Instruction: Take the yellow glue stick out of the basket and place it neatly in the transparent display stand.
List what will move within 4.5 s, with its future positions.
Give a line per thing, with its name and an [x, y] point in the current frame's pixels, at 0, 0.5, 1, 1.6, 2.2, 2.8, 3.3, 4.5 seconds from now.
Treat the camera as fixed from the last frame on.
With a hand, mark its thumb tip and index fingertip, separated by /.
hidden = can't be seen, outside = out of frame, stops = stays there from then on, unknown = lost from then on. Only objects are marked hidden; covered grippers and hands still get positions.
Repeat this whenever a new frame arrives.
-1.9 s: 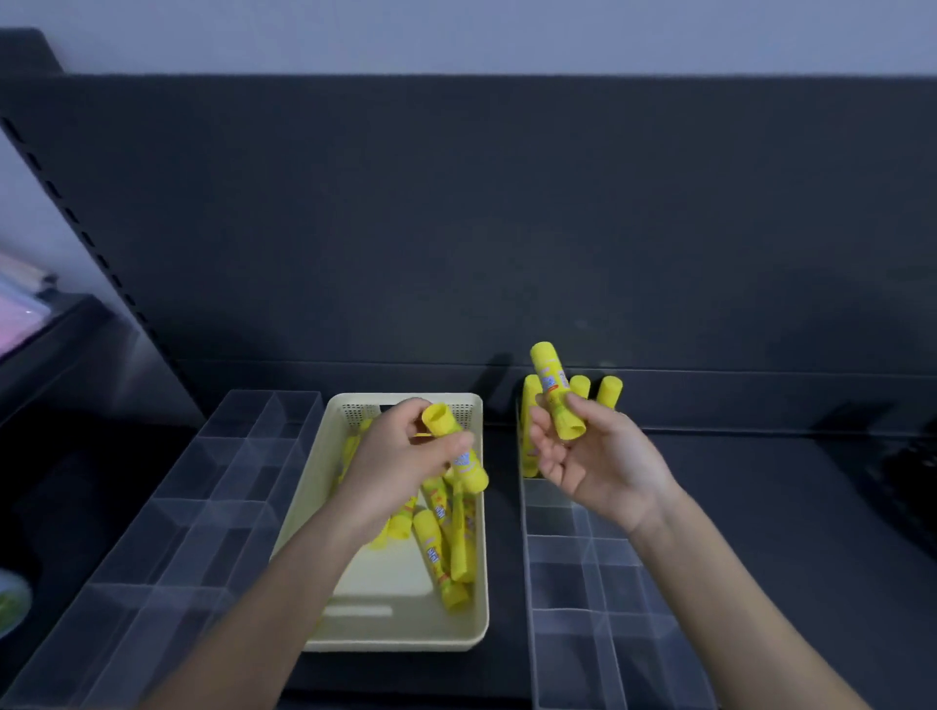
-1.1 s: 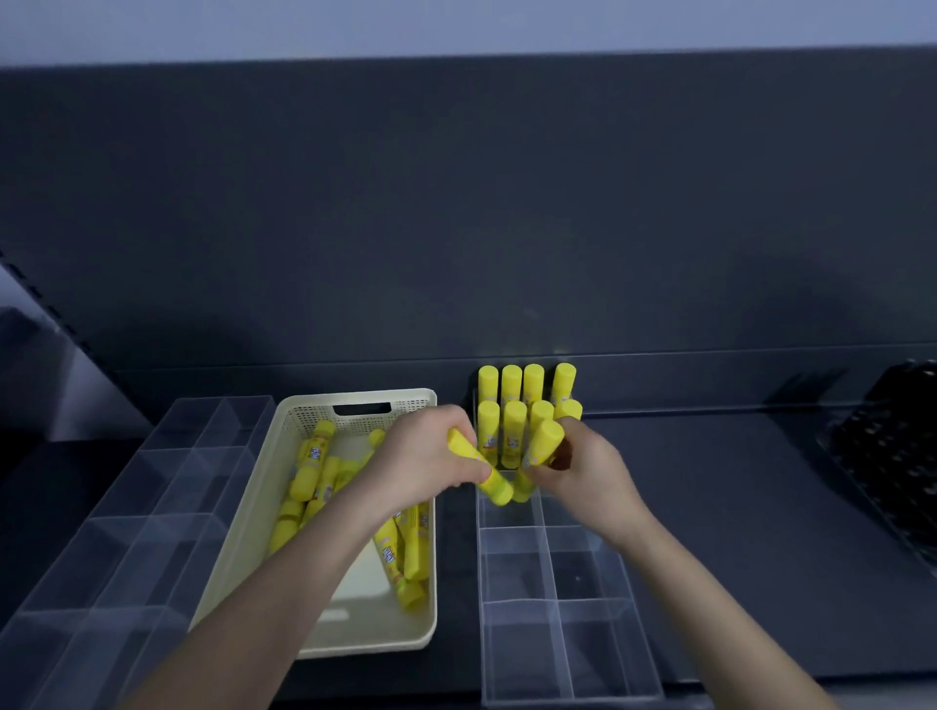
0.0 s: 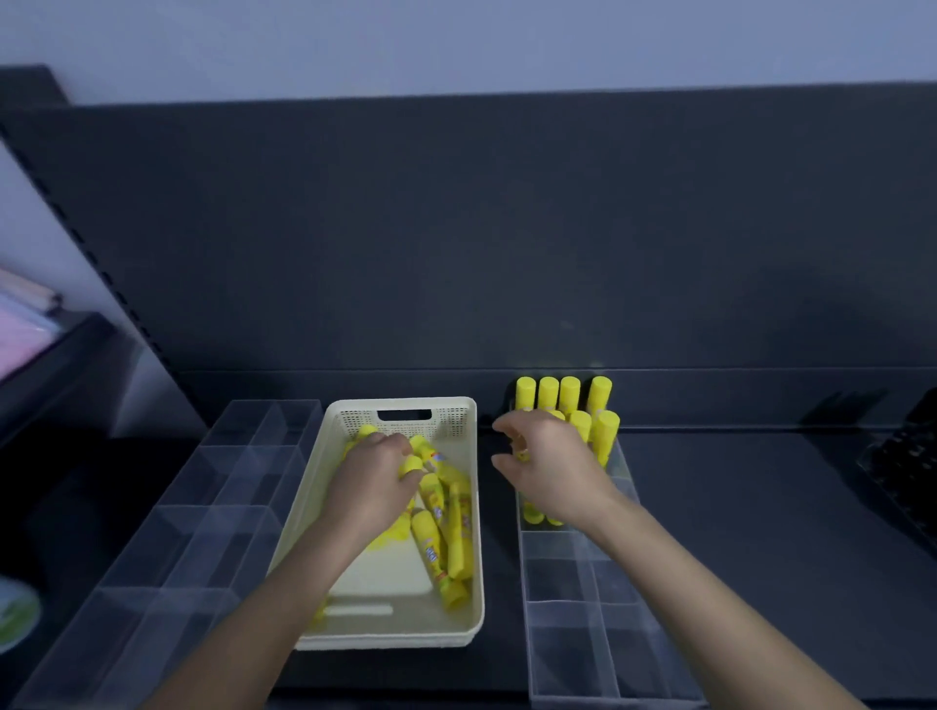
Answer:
yellow glue stick: hidden [358, 442] [333, 431] [311, 442] [405, 412] [604, 459] [594, 487] [584, 498]
yellow glue stick: hidden hidden hidden [373, 520] [457, 455] [643, 461] [619, 487] [606, 501]
left hand: [418, 463]/[407, 447] [374, 479]/[358, 460] [326, 428]/[318, 420] [301, 443]/[299, 420] [396, 413]/[395, 385] [605, 448]/[609, 420] [592, 473]/[596, 443] [392, 499]/[369, 455]
right hand: [495, 449]/[491, 418] [418, 480]/[412, 463] [387, 505]/[392, 507] [359, 557]/[384, 492] [465, 448]/[458, 442] [640, 464]/[641, 452] [626, 484]/[617, 463] [442, 476]/[430, 462]

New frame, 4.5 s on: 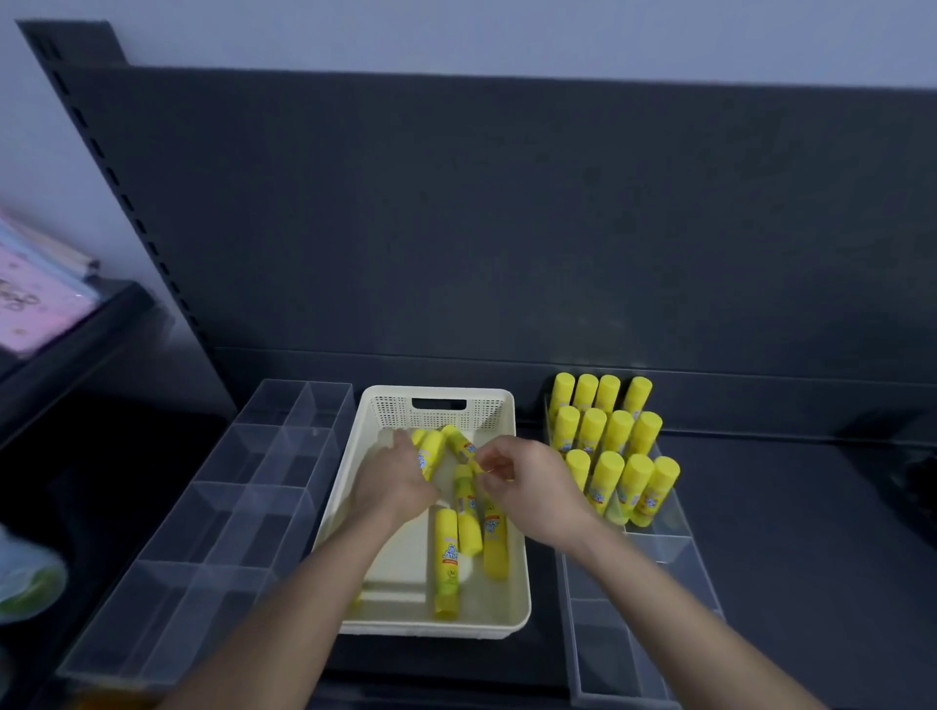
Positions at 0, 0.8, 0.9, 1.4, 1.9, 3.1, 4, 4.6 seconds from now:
yellow glue stick: hidden [550, 462] [590, 465] [578, 542] stops
yellow glue stick: hidden [480, 463] [485, 466] [525, 480] [599, 500] [607, 548] stops
yellow glue stick: hidden [457, 446] [462, 450] [494, 475] [573, 502] [654, 489] [667, 555] [659, 560]
left hand: [424, 487]/[400, 442] [492, 468]/[491, 463] [497, 474]/[495, 460] [538, 485]/[531, 474] [614, 520]/[598, 484] [642, 510]/[639, 460] [533, 510]/[535, 489] [440, 538]/[396, 500]
right hand: [485, 468]/[473, 453] [556, 432]/[562, 418] [600, 433]/[604, 417] [575, 533]/[570, 510] [615, 494]/[614, 476] [635, 488]/[640, 450] [648, 547]/[646, 517] [537, 448]/[531, 451]

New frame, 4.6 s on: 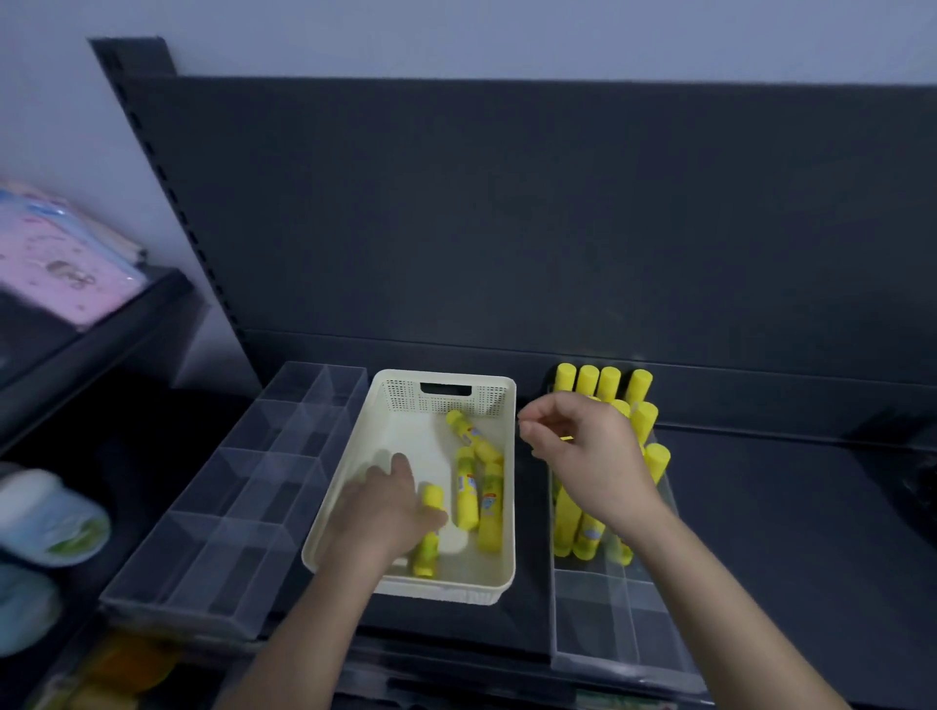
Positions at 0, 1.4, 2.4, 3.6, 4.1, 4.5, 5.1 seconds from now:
yellow glue stick: [466, 489] [463, 392] [673, 522] [662, 527] stops
yellow glue stick: [427, 530] [413, 452] [583, 511] [591, 578] [570, 590] stops
yellow glue stick: hidden [398, 425] [544, 494] [505, 516] [519, 521] [591, 501] [647, 552]
left hand: [438, 509]/[399, 473] [444, 419]/[438, 409] [584, 483]/[583, 460] [543, 478]/[537, 502] [539, 495]/[552, 482] [592, 500]/[583, 465] [621, 528]/[620, 460]
right hand: [525, 423]/[518, 424] [463, 397]/[480, 394] [666, 523]/[676, 506] [588, 586]/[586, 553] [578, 580]/[581, 540] [604, 544]/[614, 515] [639, 539]/[644, 511]

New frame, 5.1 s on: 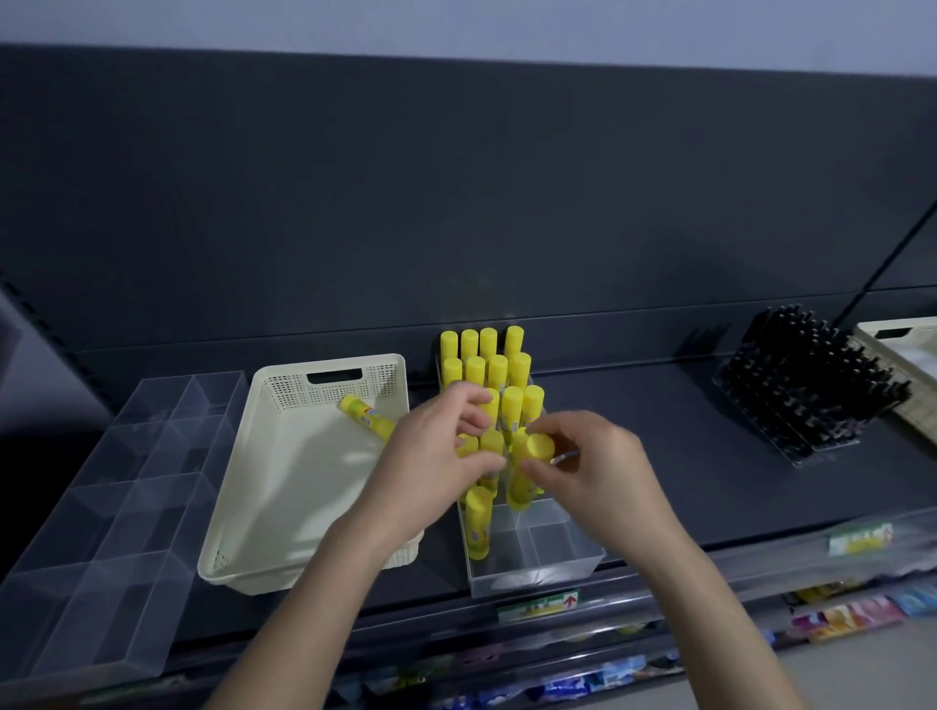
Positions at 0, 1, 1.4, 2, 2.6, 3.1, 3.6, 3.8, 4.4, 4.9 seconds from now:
yellow glue stick: [529, 470] [506, 522] stops
yellow glue stick: [369, 417] [369, 417] [378, 423] [318, 401] [271, 424] [421, 410] [539, 457] [546, 462] [561, 468] [542, 508]
yellow glue stick: [392, 483] [392, 483] [392, 483] [392, 483] [351, 427] [542, 413] [590, 486] [574, 500] [570, 509] [570, 509]
left hand: [506, 456]/[496, 398] [399, 449]/[397, 434] [346, 424]/[370, 396] [323, 422]/[306, 423] [273, 406]/[279, 417] [438, 386]/[435, 380] [554, 453]/[549, 424] [559, 459]/[552, 431] [564, 467]/[568, 432] [554, 498]/[558, 465]
right hand: [521, 461]/[522, 437] [489, 448]/[485, 424] [432, 392]/[424, 386] [346, 458]/[358, 463] [344, 427]/[365, 428] [531, 400]/[551, 389] [589, 477]/[600, 460] [576, 490]/[576, 474] [593, 487]/[575, 459] [608, 475]/[591, 455]

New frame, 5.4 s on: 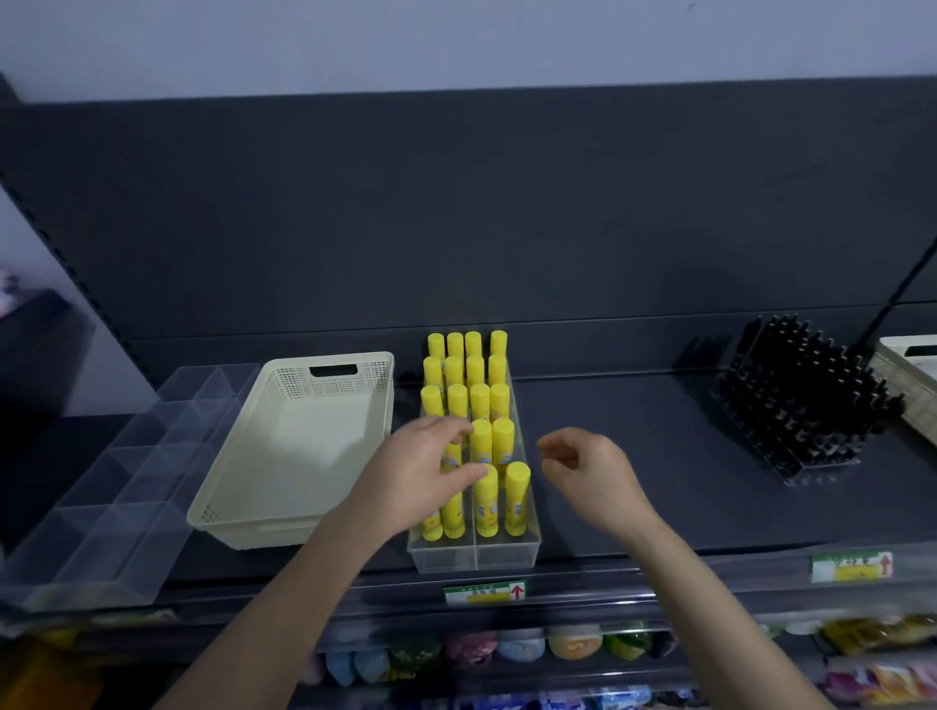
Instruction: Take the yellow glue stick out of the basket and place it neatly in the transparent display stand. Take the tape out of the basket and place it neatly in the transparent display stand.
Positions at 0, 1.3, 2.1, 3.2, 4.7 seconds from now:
cream plastic basket: [303, 445] [293, 431] [541, 368] outside outside
left hand: [487, 460]/[477, 416] [230, 449]/[223, 408] [450, 379]/[460, 325] outside outside
right hand: [548, 458]/[536, 444] [369, 446]/[360, 433] [675, 453]/[651, 395] outside outside

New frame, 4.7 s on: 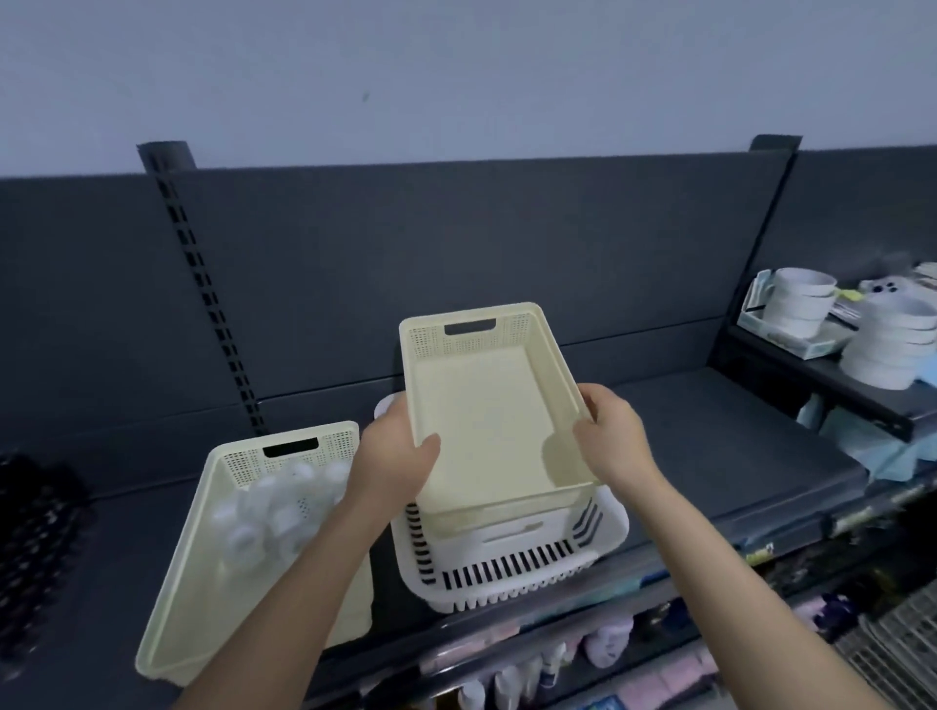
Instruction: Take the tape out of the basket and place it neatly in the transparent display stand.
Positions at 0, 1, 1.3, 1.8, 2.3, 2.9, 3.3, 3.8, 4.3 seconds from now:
cream plastic basket: [492, 414] [478, 451] [478, 451] [478, 451] [478, 451] [478, 451] [478, 451] [478, 451] hidden
cream basket of clear tape rolls: [268, 545] [268, 545] [268, 545] [280, 542] [271, 542] [235, 548] [143, 651] outside hidden
left hand: [427, 433]/[423, 403] [316, 528]/[290, 493] [217, 555]/[189, 523] [205, 559]/[206, 538] [205, 551]/[212, 521] [153, 567]/[167, 524] outside/[25, 641] outside unknown
right hand: [594, 426]/[559, 395] [463, 468]/[451, 432] [358, 516]/[346, 478] [342, 536]/[345, 524] [332, 540]/[315, 522] [319, 554]/[271, 522] [272, 641]/[198, 604] outside unknown

